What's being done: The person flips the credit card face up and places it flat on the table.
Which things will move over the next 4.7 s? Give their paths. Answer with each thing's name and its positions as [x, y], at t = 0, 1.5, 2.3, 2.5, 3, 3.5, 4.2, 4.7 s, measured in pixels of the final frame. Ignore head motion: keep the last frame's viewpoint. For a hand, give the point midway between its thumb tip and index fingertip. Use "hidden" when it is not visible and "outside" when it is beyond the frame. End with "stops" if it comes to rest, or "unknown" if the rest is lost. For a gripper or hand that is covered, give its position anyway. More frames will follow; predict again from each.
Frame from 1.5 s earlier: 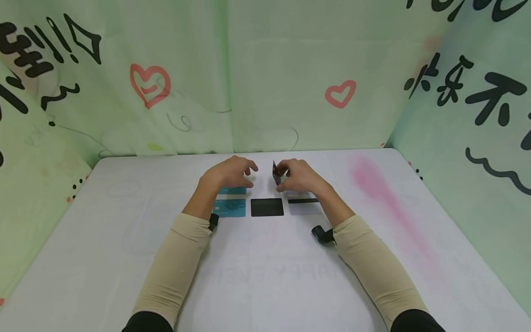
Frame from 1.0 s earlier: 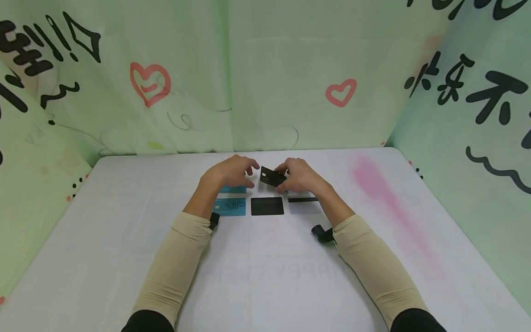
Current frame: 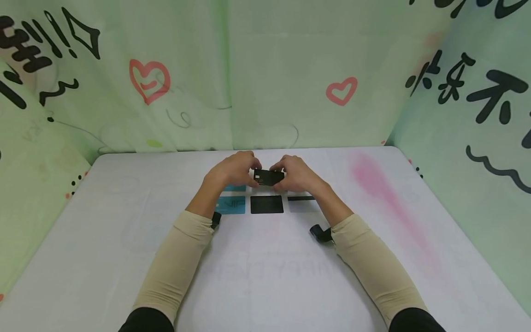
left hand: [267, 178] [264, 184] [263, 184] [263, 184] [265, 184] [262, 196] [266, 203] [265, 204]
right hand: [280, 179] [282, 185] [282, 185] [282, 185] [280, 184] [285, 195] [285, 203] [285, 203]

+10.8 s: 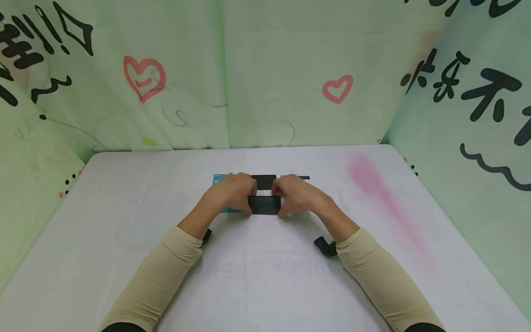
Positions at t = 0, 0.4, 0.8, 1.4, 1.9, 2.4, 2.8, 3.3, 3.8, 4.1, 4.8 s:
black VIP credit card: [265, 205] [265, 202] [266, 199] [271, 195] [278, 195] [278, 194] [276, 193] [274, 191] [274, 192] [274, 192] [269, 194]
left hand: [259, 204] [262, 203] [264, 200] [263, 196] [259, 196] [258, 195] [258, 194] [259, 193] stops
right hand: [284, 205] [284, 201] [286, 196] [287, 189] [287, 186] [284, 186] [280, 187] [280, 195] stops

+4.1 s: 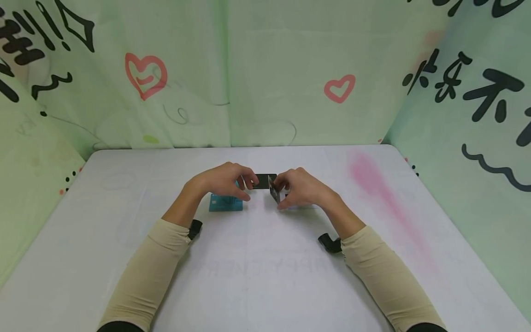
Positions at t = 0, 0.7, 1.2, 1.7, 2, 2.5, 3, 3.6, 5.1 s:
black VIP credit card: [275, 191] [270, 193] [267, 193] [265, 194] [264, 196] [264, 200] stops
left hand: [260, 191] [263, 191] [263, 193] [261, 196] [261, 197] [260, 200] [260, 199] [259, 200] [292, 178]
right hand: [283, 197] [283, 198] [280, 197] [283, 196] [284, 198] [283, 200] [283, 199] [283, 199] [308, 178]

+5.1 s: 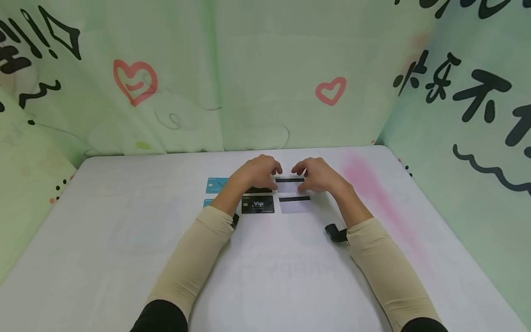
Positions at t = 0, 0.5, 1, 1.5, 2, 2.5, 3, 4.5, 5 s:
silver card with black stripe: [290, 185] [291, 185] [291, 186] [292, 184] [291, 184] [291, 182] [296, 179] [307, 171] [305, 170]
right hand: [302, 181] [307, 182] [307, 183] [306, 182] [306, 182] [306, 180] [311, 175] [314, 165] [310, 167]

